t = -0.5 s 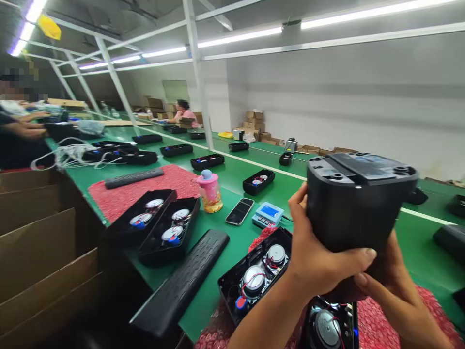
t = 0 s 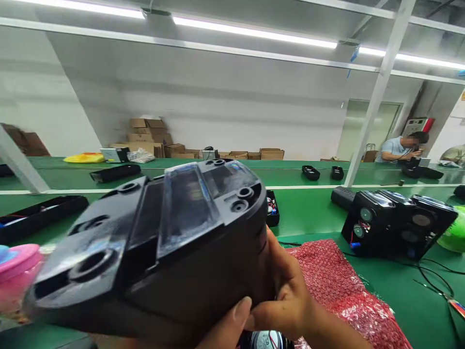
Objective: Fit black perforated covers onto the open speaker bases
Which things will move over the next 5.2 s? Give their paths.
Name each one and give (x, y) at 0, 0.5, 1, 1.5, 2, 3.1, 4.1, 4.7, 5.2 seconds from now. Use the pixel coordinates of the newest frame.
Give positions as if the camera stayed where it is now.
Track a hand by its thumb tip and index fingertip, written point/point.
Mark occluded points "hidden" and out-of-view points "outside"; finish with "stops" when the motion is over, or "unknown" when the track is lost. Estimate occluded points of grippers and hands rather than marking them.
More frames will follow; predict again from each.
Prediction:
closed black speaker: (167, 257) (201, 245) (244, 252) (251, 250) (249, 252) (251, 251) (256, 250) (251, 248) (249, 252)
right hand: (235, 347)/(257, 228) (245, 318)/(263, 224) (259, 274)/(269, 215) (261, 267)/(271, 214) (261, 268)/(271, 214) (266, 263)/(271, 212) (267, 258)/(277, 213) (264, 261)/(273, 213) (263, 261)/(273, 215)

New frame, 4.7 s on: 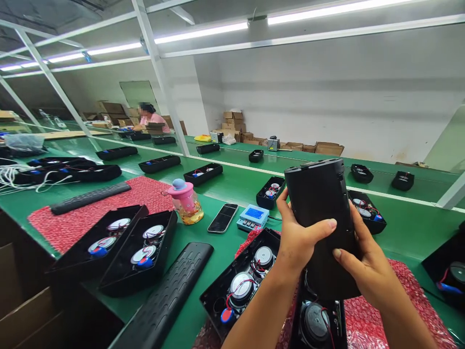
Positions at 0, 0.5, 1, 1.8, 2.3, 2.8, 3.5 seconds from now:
closed black speaker: (325, 228) (322, 231) (326, 230) (326, 223) (332, 215) (386, 178) (335, 199)
left hand: (336, 223)/(294, 191) (334, 221)/(295, 191) (337, 220)/(296, 192) (341, 223)/(298, 192) (363, 239)/(310, 197) (389, 193)/(360, 147) (343, 195)/(333, 186)
right hand: (335, 244)/(348, 204) (334, 244)/(347, 206) (337, 243)/(347, 205) (339, 236)/(349, 202) (351, 248)/(369, 202) (396, 204)/(400, 191) (384, 222)/(384, 225)

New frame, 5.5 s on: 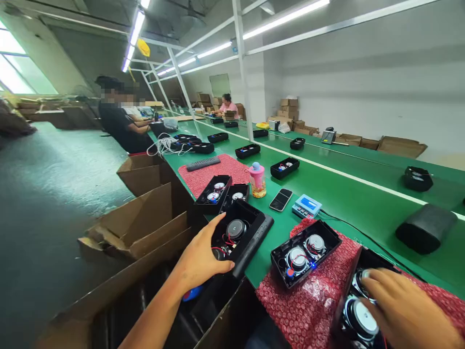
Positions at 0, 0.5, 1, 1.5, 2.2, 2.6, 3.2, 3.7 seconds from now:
black perforated cover: (254, 246) (243, 248) (275, 218) (413, 241) (405, 335) (371, 308) (361, 297) (362, 302)
black speaker base: (365, 301) (365, 301) (365, 301) (365, 301) (365, 313) (375, 322) (382, 326) (382, 331)
black speaker base: (224, 244) (168, 291) (207, 257) (225, 251) (250, 242) stops
left hand: (228, 258)/(224, 214) (144, 327)/(151, 263) (194, 283)/(200, 236) unknown
right hand: (360, 285)/(354, 282) (259, 251)/(234, 242) (297, 225)/(275, 203) (442, 249)/(382, 213) (375, 277)/(400, 260) (360, 267)/(388, 259) (355, 262)/(386, 256) (356, 262)/(391, 263)

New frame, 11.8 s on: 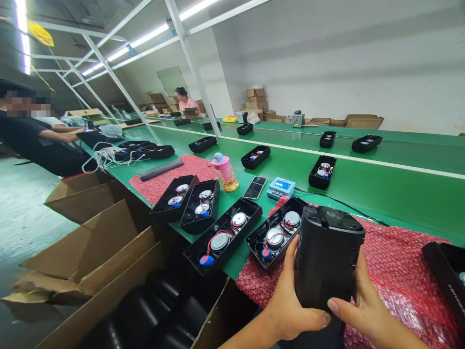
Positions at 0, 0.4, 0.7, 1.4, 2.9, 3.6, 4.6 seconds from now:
black perforated cover: (327, 276) (327, 276) (326, 277) (328, 280) (330, 279) (338, 281) (319, 163)
black speaker base: (327, 276) (326, 276) (326, 278) (327, 280) (329, 279) (340, 281) (318, 166)
left hand: (332, 326)/(299, 236) (333, 324)/(302, 237) (333, 320)/(302, 237) (336, 313)/(303, 236) (343, 317)/(304, 237) (352, 329)/(309, 231) (322, 160)/(317, 156)
right hand: (329, 291)/(348, 239) (331, 288)/(349, 238) (328, 291)/(348, 238) (328, 295)/(352, 233) (329, 290)/(348, 234) (375, 250)/(346, 227) (376, 210)/(374, 207)

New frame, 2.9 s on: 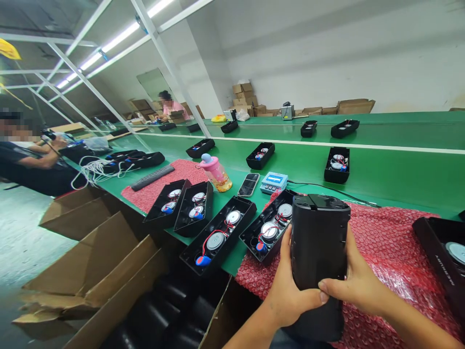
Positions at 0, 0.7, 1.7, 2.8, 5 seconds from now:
black perforated cover: (319, 265) (327, 265) (309, 153) (313, 156) (313, 156)
black speaker base: (319, 265) (329, 266) (309, 156) (314, 160) (314, 160)
black speaker base: (260, 155) (260, 155) (260, 155) (268, 151) (280, 150)
black speaker base: (337, 164) (337, 164) (337, 164) (359, 168) (389, 167)
left hand: (330, 299)/(294, 227) (339, 309)/(298, 221) (313, 150)/(308, 146) (273, 144)/(269, 147) (286, 142)/(283, 144)
right hand: (317, 275)/(338, 220) (361, 233)/(335, 213) (366, 193)/(364, 191) (353, 158)/(360, 170) (389, 167)/(388, 168)

